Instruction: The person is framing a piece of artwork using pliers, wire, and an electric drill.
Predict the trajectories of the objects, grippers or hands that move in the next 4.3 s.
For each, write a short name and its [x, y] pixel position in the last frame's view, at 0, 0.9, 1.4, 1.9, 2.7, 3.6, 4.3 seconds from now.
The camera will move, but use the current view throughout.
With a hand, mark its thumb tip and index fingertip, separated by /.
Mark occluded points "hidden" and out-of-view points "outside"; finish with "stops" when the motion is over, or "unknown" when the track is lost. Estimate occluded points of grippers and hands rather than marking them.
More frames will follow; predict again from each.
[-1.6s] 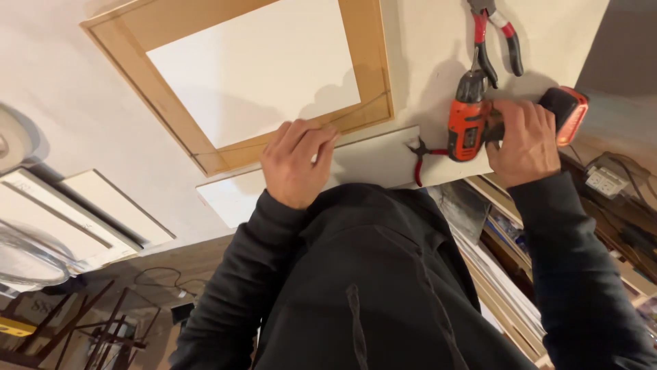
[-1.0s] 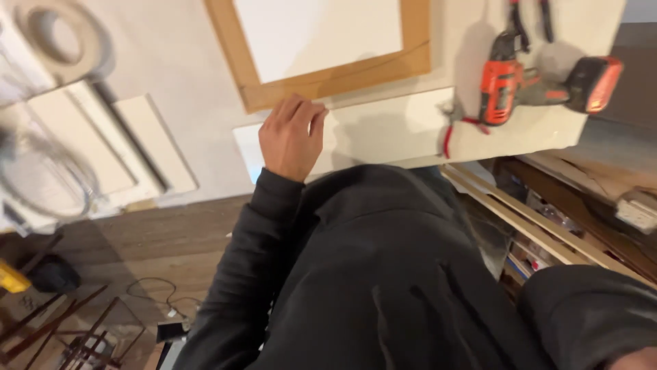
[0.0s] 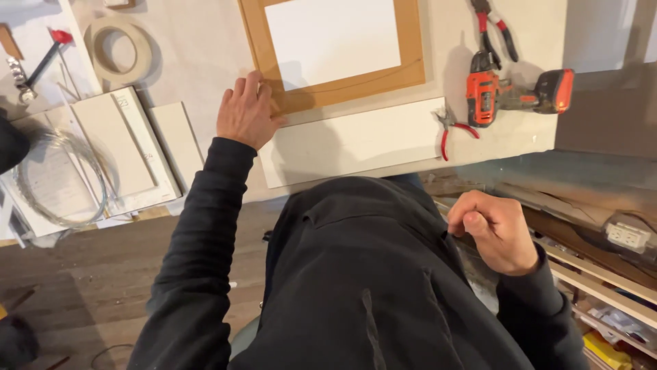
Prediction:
wooden picture frame with colorful artwork: [334, 39] [335, 35] [334, 38] [336, 29] [336, 29] [333, 25] outside
left hand: [285, 123]/[266, 94] [300, 135]/[287, 127] [283, 113]/[270, 124] [271, 105]/[292, 104] [273, 113]/[264, 110] [266, 114]/[251, 106] [229, 67]/[217, 29]
right hand: [469, 215]/[457, 226] [504, 152]/[490, 167] [445, 153]/[441, 168] [422, 151]/[417, 123] [431, 89]/[442, 68] [443, 74]/[458, 54] outside

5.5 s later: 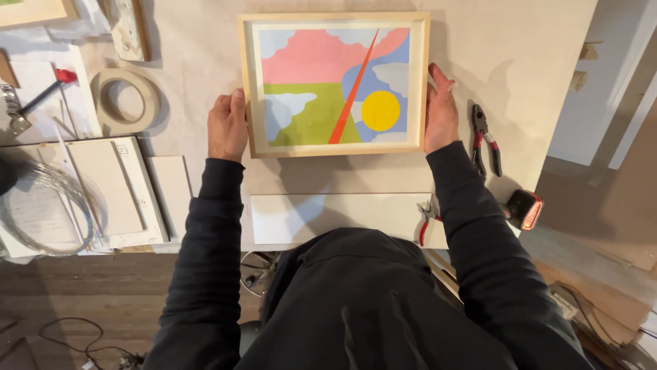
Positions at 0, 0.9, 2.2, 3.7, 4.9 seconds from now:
wooden picture frame with colorful artwork: [335, 85] [331, 106] [332, 115] stops
left hand: [238, 91]/[250, 103] [240, 121]/[247, 108] [246, 128]/[248, 110] [235, 132]/[241, 119] [231, 105]/[228, 96]
right hand: [455, 83]/[432, 66] [430, 117]/[431, 82] [433, 116]/[425, 86] [458, 16]/[454, 14] [362, 301]/[344, 265]

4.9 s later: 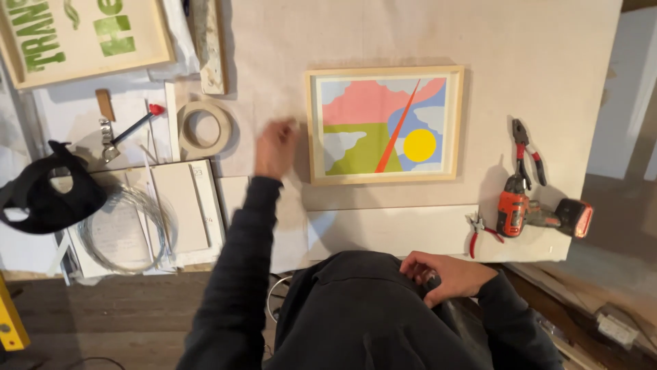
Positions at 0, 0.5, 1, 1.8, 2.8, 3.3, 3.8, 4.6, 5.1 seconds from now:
wooden picture frame with colorful artwork: [383, 125] [383, 125] [383, 125] [383, 125] [383, 125] [383, 125] [393, 134] [401, 137] [433, 149]
wooden-handled brush with yellow bristles: hidden hidden hidden hidden [507, 184] [512, 152] [516, 124] hidden hidden
right hand: [428, 308]/[404, 274] [408, 308]/[400, 279] [401, 276]/[394, 254] [473, 200]/[470, 193] [507, 196]/[500, 185] [501, 136]/[501, 125] [488, 131]/[484, 125] [509, 124]/[502, 117] [550, 138]/[516, 130]

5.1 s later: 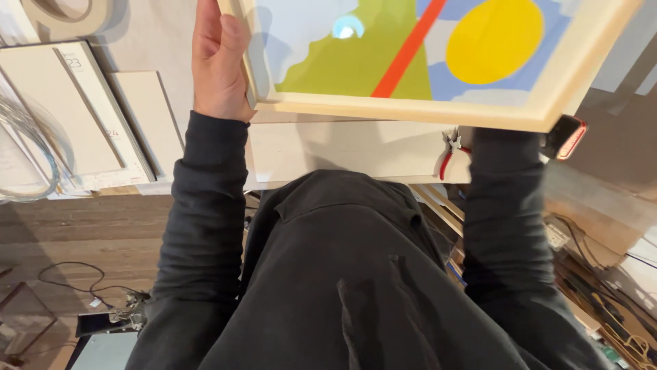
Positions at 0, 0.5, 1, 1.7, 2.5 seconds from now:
wooden picture frame with colorful artwork: [411, 36] [445, 53] [482, 48] [494, 48] [494, 75]
left hand: [229, 28]/outside [244, 32]/outside [259, 29]/outside [278, 27]/outside [288, 33]/[326, 1]
right hand: [583, 24]/[536, 10] [553, 74]/[505, 48] [551, 97]/[497, 63] [543, 111]/[492, 79] outside/[596, 23]

